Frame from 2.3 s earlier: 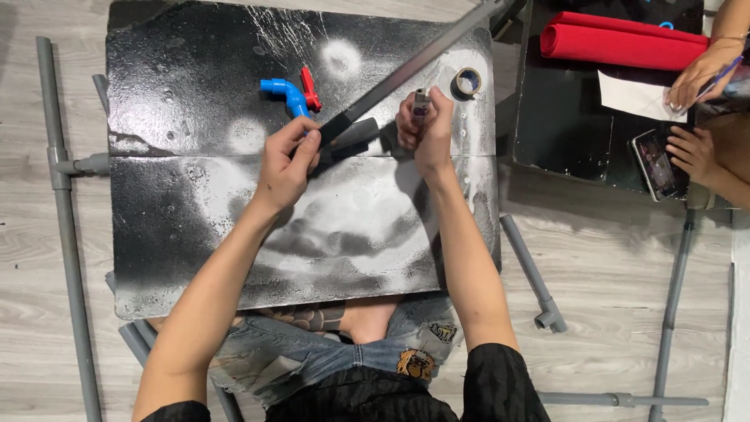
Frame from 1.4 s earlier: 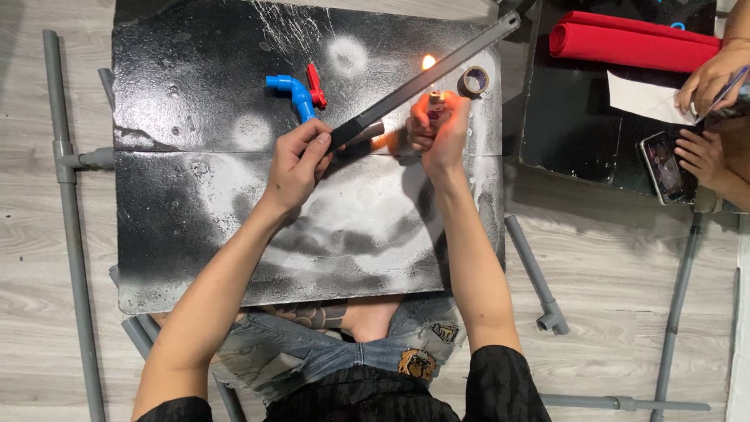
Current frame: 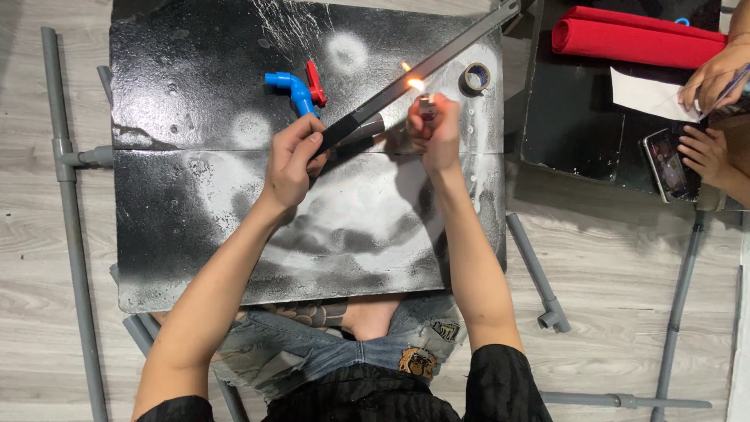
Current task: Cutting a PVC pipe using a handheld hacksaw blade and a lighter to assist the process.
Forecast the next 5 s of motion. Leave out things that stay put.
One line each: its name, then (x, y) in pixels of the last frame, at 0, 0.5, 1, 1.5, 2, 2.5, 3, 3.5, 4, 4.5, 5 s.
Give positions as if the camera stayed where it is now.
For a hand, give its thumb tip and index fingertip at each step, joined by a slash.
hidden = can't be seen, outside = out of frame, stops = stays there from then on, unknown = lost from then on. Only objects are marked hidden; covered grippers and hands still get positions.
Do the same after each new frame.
hacksaw blade with black taped handle: (412, 80) (414, 79) (414, 79) (413, 82) (412, 81) (414, 83) (412, 81) (361, 23) (397, 33) (380, 116) (381, 142)
white lighter: (428, 110) (440, 106) (408, 117) (449, 102) (409, 117) (435, 107) (423, 110) (415, 105) (412, 112) stops
left hand: (318, 132)/(333, 147) (319, 134)/(334, 149) (318, 133)/(331, 149) (319, 133)/(334, 149) (318, 135)/(335, 148) (320, 134)/(335, 149) (318, 132)/(332, 147) (319, 128)/(326, 115) (366, 152)/(357, 132) (346, 129)/(338, 118) (352, 125)/(335, 122)
right hand: (437, 87)/(417, 121) (450, 82)/(430, 120) (413, 97)/(402, 133) (463, 82)/(439, 118) (414, 97)/(400, 134) (448, 83)/(425, 121) (428, 86)/(410, 122) (411, 117)/(426, 93) (356, 123)/(344, 134) (411, 189)/(400, 203) (403, 208)/(404, 225)

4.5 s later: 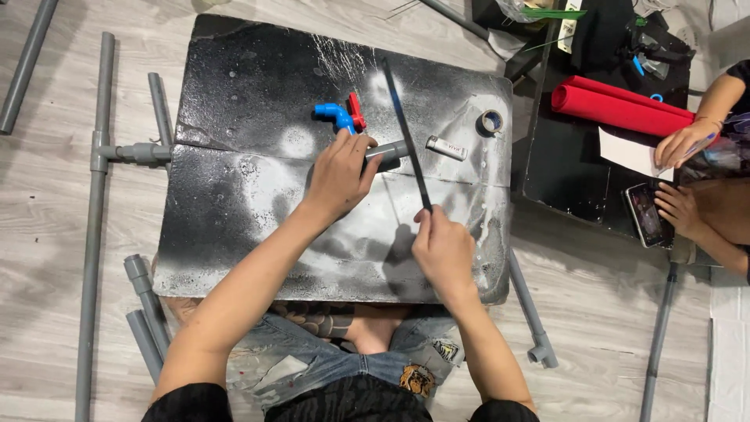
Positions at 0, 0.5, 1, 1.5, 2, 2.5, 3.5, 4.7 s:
hacksaw blade with black taped handle: (410, 147) (409, 168) (388, 118) (394, 133) (397, 143) (403, 158) (412, 185) (388, 124)
left hand: (379, 154)/(372, 145) (384, 152)/(370, 147) (385, 157)/(374, 157) (387, 156)/(373, 160) stops
right hand: (431, 211)/(418, 225) (423, 227)/(421, 244) (405, 178)/(406, 195) (408, 196)/(412, 207) (410, 204)/(415, 215) (417, 219)/(424, 231) (426, 247)/(436, 260) (399, 180)/(406, 193)

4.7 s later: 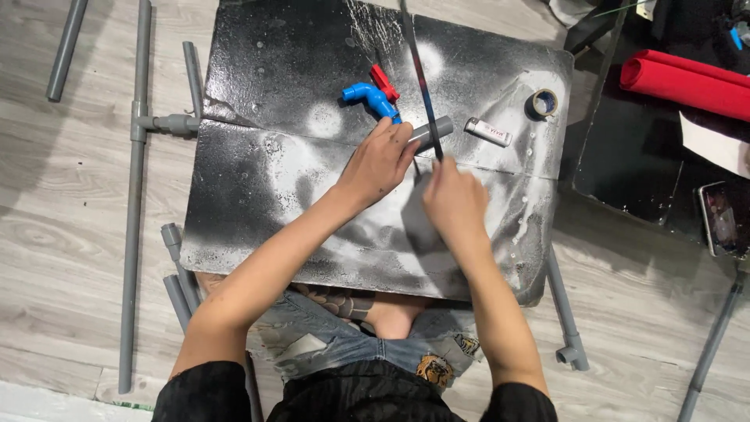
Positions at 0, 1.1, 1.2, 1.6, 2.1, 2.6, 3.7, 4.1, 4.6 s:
hacksaw blade with black taped handle: (427, 100) (427, 90) (430, 110) (430, 98) (429, 107) (483, 167) (430, 74) (372, 41) (453, 62)
white lighter: (487, 131) (487, 131) (487, 131) (487, 131) (487, 131) (487, 131) (487, 131) (489, 130) (502, 122)
left hand: (420, 142)/(404, 148) (419, 141)/(409, 143) (419, 142)/(407, 143) (420, 143)/(408, 145) (420, 144)/(410, 143) (417, 143)/(403, 143) (404, 142)/(429, 154) (378, 96)/(391, 118) (391, 121)/(403, 127)
right hand: (433, 164)/(441, 178) (438, 164)/(443, 182) (439, 187)/(447, 201) (436, 172)/(443, 185) (441, 176)/(446, 188) (494, 244)/(486, 275) (419, 170)/(405, 166) (493, 126)/(494, 121) (495, 129)/(495, 122)

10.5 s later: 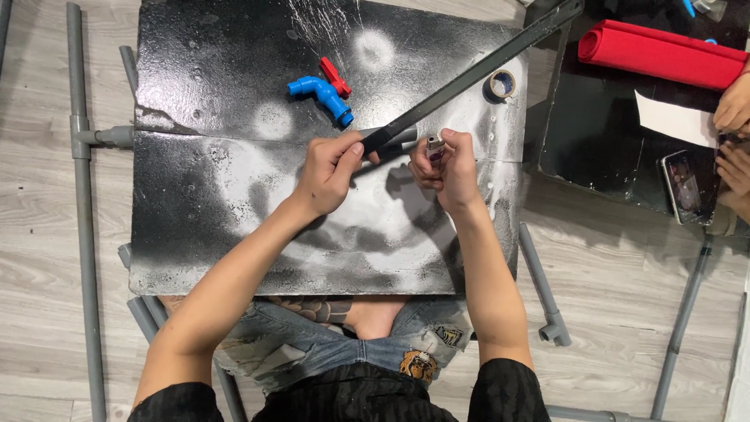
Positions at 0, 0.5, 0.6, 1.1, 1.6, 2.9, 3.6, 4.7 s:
hacksaw blade with black taped handle: (463, 82) (465, 85) (466, 86) (469, 91) (466, 90) (467, 93) (466, 93) (468, 102)
white lighter: (435, 148) (439, 146) (439, 146) (436, 148) (439, 148) (437, 150) (423, 157) (464, 138)
right hand: (447, 127)/(431, 167) (449, 127)/(437, 166) (449, 127)/(436, 167) (446, 131)/(433, 168) (449, 130)/(436, 168) (449, 130)/(434, 167) (431, 135)/(421, 173) (480, 119)/(457, 157)

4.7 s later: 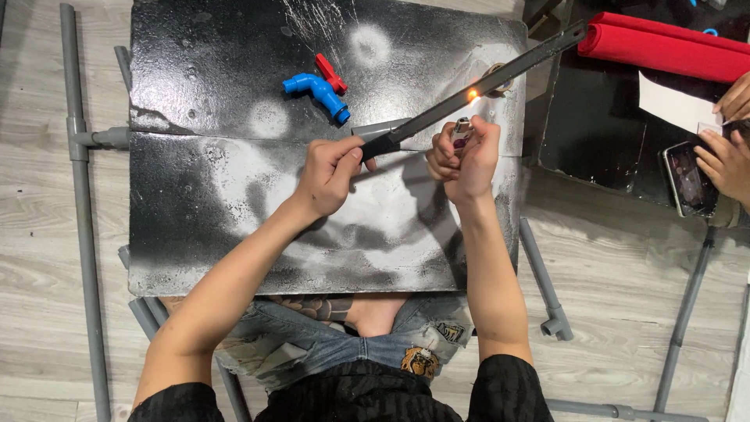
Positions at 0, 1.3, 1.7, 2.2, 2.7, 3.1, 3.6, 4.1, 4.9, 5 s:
hacksaw blade with black taped handle: (465, 96) (469, 97) (466, 97) (465, 92) (430, 66) (393, 48) (574, 62) (721, 82) (419, 106) (407, 109)
white lighter: (462, 134) (475, 130) (449, 140) (428, 148) (450, 122) (457, 131) stops
left hand: (361, 146)/(366, 176) (362, 148)/(364, 178) (359, 146)/(368, 174) (361, 148)/(369, 174) (353, 139)/(379, 150) (367, 134)/(383, 130) (417, 196)/(422, 186) (485, 109)/(485, 113) (50, 232)/(23, 224) (53, 179)/(45, 165)
right hand: (478, 114)/(455, 153) (493, 111)/(469, 149) (463, 118)/(444, 159) (439, 128)/(425, 167) (460, 130)/(458, 122) (374, 160)/(379, 140) (492, 144)/(477, 157) (597, 168)/(578, 168) (425, 197)/(428, 191) (420, 198)/(422, 194)

